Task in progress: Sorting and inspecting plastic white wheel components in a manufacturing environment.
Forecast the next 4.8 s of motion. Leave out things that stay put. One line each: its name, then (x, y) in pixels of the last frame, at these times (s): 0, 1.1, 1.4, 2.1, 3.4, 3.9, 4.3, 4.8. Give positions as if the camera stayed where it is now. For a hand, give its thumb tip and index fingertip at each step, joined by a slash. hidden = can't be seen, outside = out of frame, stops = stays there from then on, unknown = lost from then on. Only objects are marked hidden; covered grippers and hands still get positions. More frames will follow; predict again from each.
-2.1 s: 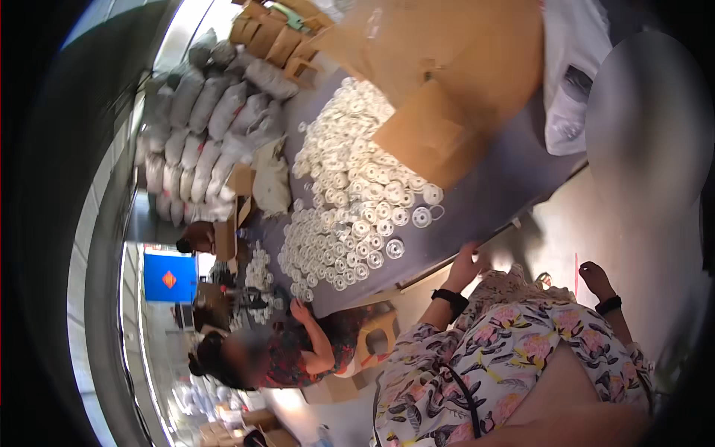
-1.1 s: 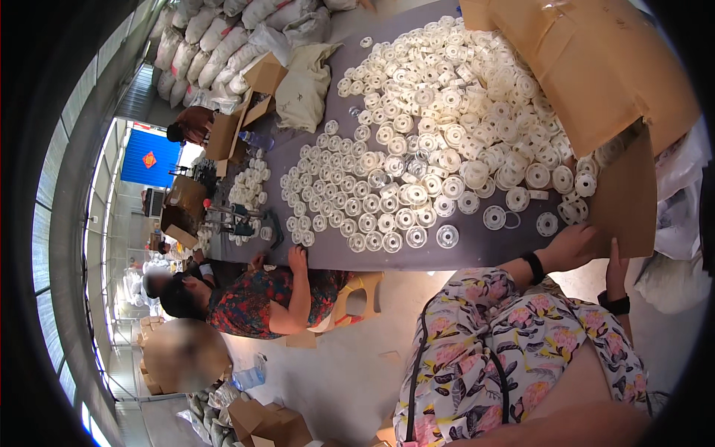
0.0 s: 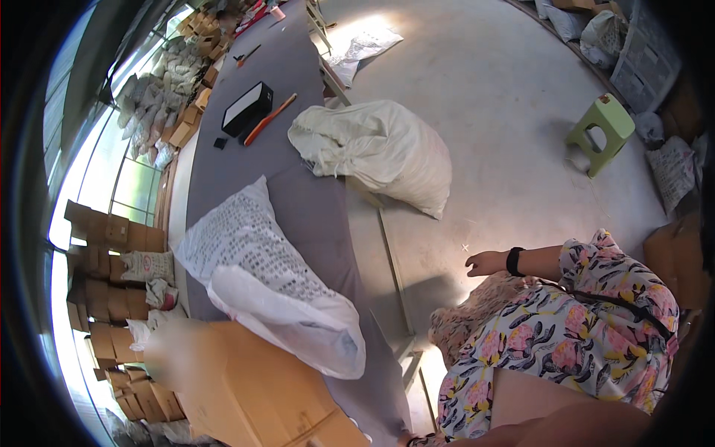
white woven sack of plastic caps: (380, 151) (397, 198) (422, 175) (495, 326) hidden outside outside hidden
left hand: (419, 414)/(411, 410) (439, 271)/(448, 262) (473, 241)/(476, 225) (538, 405)/(535, 397) unknown
right hand: (468, 276)/(467, 265) (409, 225)/(407, 221) (398, 73)/(388, 66) (421, 166)/(408, 159) outside outside outside outside

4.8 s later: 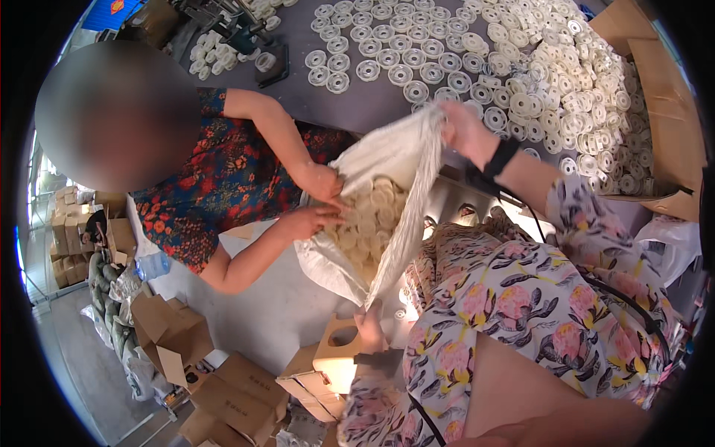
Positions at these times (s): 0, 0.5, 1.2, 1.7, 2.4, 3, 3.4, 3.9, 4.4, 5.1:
white woven sack of plastic caps: (369, 212) (349, 211) (411, 168) stops
handful of white plastic caps: hidden hidden (369, 203) (362, 206) (352, 217) (412, 94) (507, 78) (524, 87) stops
white round plastic cap: hidden hidden hidden hidden hidden hidden hidden hidden (490, 59) (461, 66)
left hand: (375, 302)/(376, 297) (387, 272)/(389, 277) (363, 207)/(330, 206) (368, 210)/(346, 208) (349, 211)/(338, 208) (443, 86)/(421, 70) (519, 60)/(510, 58) (428, 60)/(419, 56) (441, 85)/(441, 65) (470, 74)/(465, 55)
right hand: (436, 104)/(431, 106) (400, 144)/(399, 137) (381, 194)/(387, 185) (362, 201)/(366, 190) (361, 209)/(364, 202) (445, 95)/(441, 87) (534, 68)/(529, 69) (556, 81)/(552, 84) (495, 49)/(484, 52) (463, 56)/(454, 63)

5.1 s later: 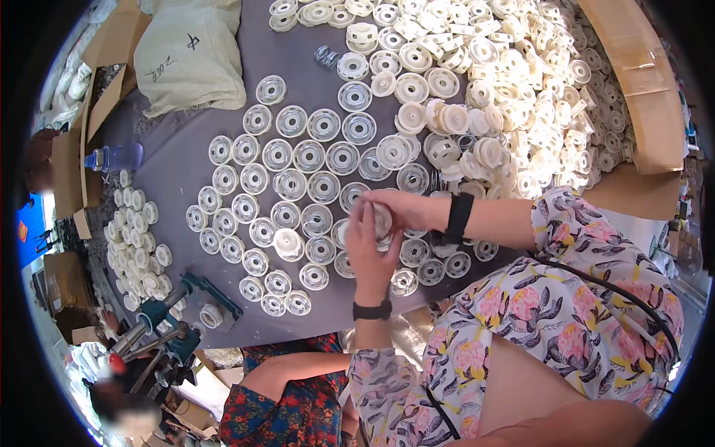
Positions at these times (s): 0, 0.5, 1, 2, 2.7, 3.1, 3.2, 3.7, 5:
white round plastic cap: (377, 220) (353, 211) (291, 234) (294, 239) (307, 227) (314, 221) (314, 221) (314, 221) hidden
white round plastic cap: hidden hidden (356, 204) (356, 204) (356, 204) (354, 213) (352, 211) (359, 197) (333, 217)
left hand: (397, 227)/(372, 205) (367, 218)/(341, 204) (305, 237)/(278, 228) (328, 219)/(297, 212) (323, 214)/(293, 200) (360, 226)/(339, 201) (359, 220)/(336, 201) (362, 213)/(347, 193) (382, 196)/(367, 186)
right hand: (366, 193)/(359, 203) (372, 201)/(366, 186) (410, 170)/(404, 164) (400, 192)/(394, 185) (405, 187)/(398, 182) (408, 187)/(400, 181) (413, 182)/(406, 176) (435, 147)/(428, 143) (407, 207)/(395, 181)

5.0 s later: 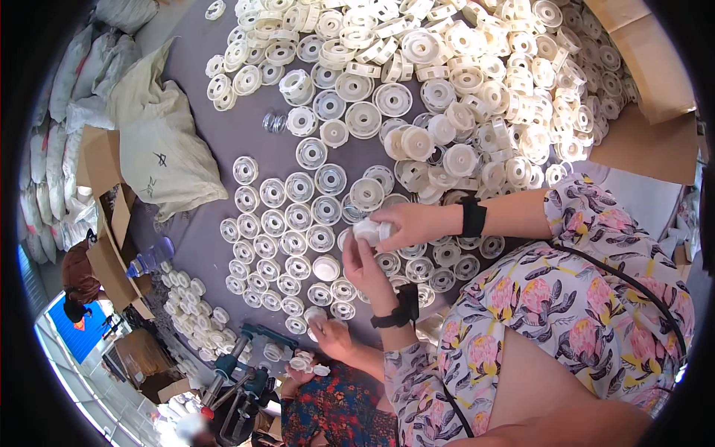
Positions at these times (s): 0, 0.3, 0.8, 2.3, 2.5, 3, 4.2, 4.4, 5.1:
white round plastic cap: (366, 232) (357, 241) (325, 241) (341, 206) (341, 206) (341, 206) hidden hidden hidden
white round plastic cap: hidden hidden hidden (412, 136) (405, 147) (306, 191) (331, 177) stops
white round plastic cap: hidden hidden hidden hidden hidden (407, 145) (348, 178) (347, 176) (356, 172)
left hand: (362, 239)/(350, 230) (358, 250)/(340, 238) (331, 244)/(316, 239) (381, 180)/(361, 160) (411, 162)/(392, 134) (320, 192)/(292, 192) (359, 188)/(340, 177) (368, 197)/(353, 182) (360, 184)/(346, 168)
right hand: (382, 252)/(373, 218) (382, 272)/(371, 245) (365, 248)/(357, 224) (425, 153)/(411, 126) (419, 161)/(403, 133) (404, 164)/(394, 137) (401, 151)/(398, 162) stops

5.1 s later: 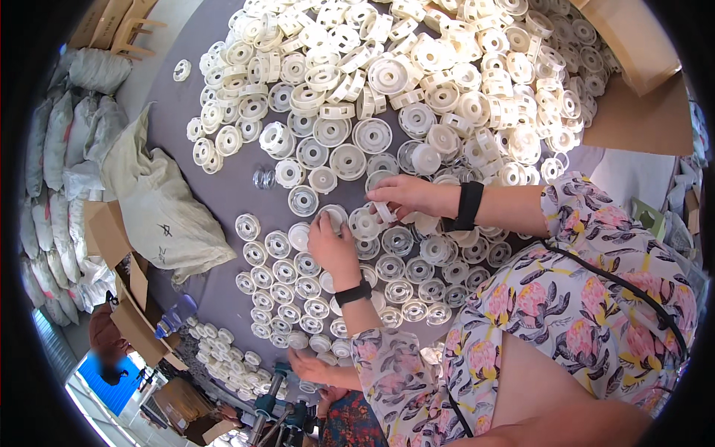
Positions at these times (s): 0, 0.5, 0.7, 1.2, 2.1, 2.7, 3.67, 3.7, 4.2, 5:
white round plastic cap: (383, 210) (322, 222) (305, 204) stops
white round plastic cap: hidden hidden hidden (426, 157) (365, 213) (279, 245) stops
white round plastic cap: hidden hidden hidden hidden hidden hidden (432, 202) (429, 202) (404, 237) (317, 266)
white round plastic cap: hidden hidden hidden hidden hidden hidden hidden hidden (418, 220) (389, 222)
left hand: (339, 227)/(322, 215) (348, 212)/(321, 200) (317, 205)/(289, 200) (316, 210)/(295, 200) (371, 215)/(343, 200) (292, 255)/(274, 250) (445, 203)/(419, 177) (442, 202)/(413, 177) (397, 248)/(375, 225) (334, 268)/(305, 267)
right hand: (370, 194)/(367, 201) (375, 187)/(371, 199) (381, 173)/(374, 181) (420, 145)/(412, 141) (388, 209)/(370, 177) (407, 184)/(396, 169) (428, 193)/(416, 161) (426, 190)/(414, 160) (400, 204)/(394, 216) (370, 222)/(371, 226)

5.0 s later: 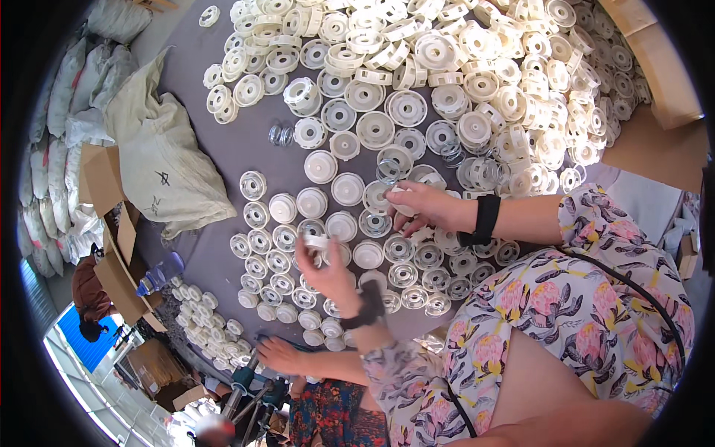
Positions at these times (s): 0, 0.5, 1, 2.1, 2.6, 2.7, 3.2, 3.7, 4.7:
white round plastic cap: (402, 203) (422, 192) (399, 251) (308, 257) (311, 263) (310, 263) hidden hidden hidden
white round plastic cap: hidden hidden (423, 237) (413, 228) (414, 224) (410, 222) (301, 254) (284, 256) hidden
left hand: (334, 246)/(302, 241) (400, 252)/(388, 239) (414, 255)/(394, 241) (313, 263)/(294, 259) (320, 265)/(300, 262) (320, 265)/(300, 262) (318, 249)/(291, 245) (294, 249)/(285, 244) (438, 158)/(432, 127)
right hand: (383, 201)/(381, 206) (410, 183)/(402, 190) (406, 238)/(404, 242) (394, 221)/(394, 231) (396, 211)/(393, 224) (395, 209)/(391, 225) (381, 219)/(376, 225) (417, 165)/(402, 179) (461, 155)/(448, 131)

